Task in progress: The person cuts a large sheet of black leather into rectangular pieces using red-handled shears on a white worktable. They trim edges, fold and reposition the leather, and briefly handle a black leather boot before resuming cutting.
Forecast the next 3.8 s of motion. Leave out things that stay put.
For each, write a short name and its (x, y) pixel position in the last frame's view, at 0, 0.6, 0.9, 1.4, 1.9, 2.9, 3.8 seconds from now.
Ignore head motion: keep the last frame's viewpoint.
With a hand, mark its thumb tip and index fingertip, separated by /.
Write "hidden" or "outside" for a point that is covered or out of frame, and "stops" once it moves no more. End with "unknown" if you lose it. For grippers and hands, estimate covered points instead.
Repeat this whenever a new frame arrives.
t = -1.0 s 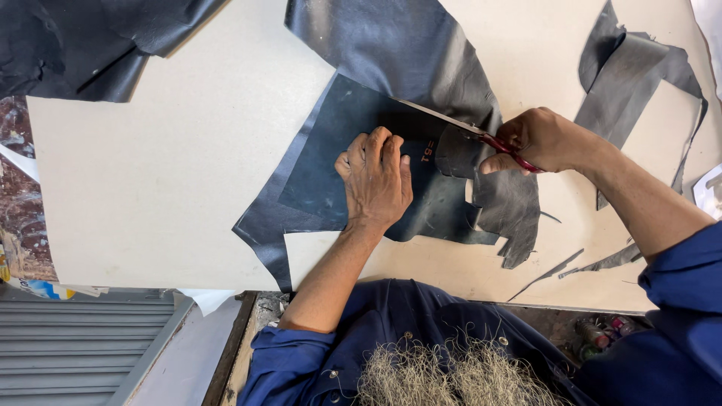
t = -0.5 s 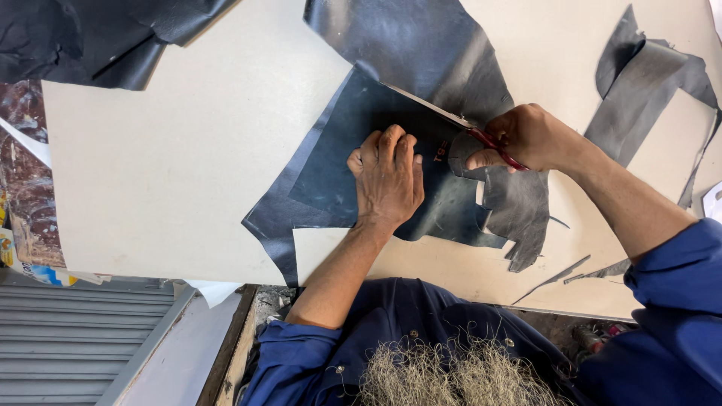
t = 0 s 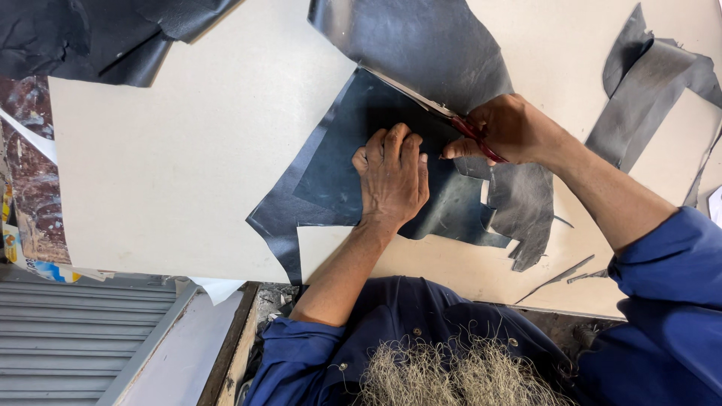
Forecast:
red-handled shears: (456, 121) (565, 197) (638, 235) (636, 251) stops
large black leather offcut: (440, 56) (638, 115) (716, 206) outside stops
dark leather panel with pattern template: (352, 152) (352, 152) (371, 157) (357, 149) (571, 229) (411, 170) (421, 178)
left hand: (423, 158)/(416, 138) (416, 149)/(415, 135) (449, 164)/(453, 145) (429, 186)/(445, 182) (630, 209)/(649, 194) (252, 144)/(230, 126) (318, 195)/(305, 167)
right hand: (449, 156)/(475, 149) (564, 176)/(551, 195) (602, 238)/(604, 247) (557, 286)/(577, 275) (496, 296)/(561, 223) (455, 203)/(473, 176) (466, 210)/(491, 182)

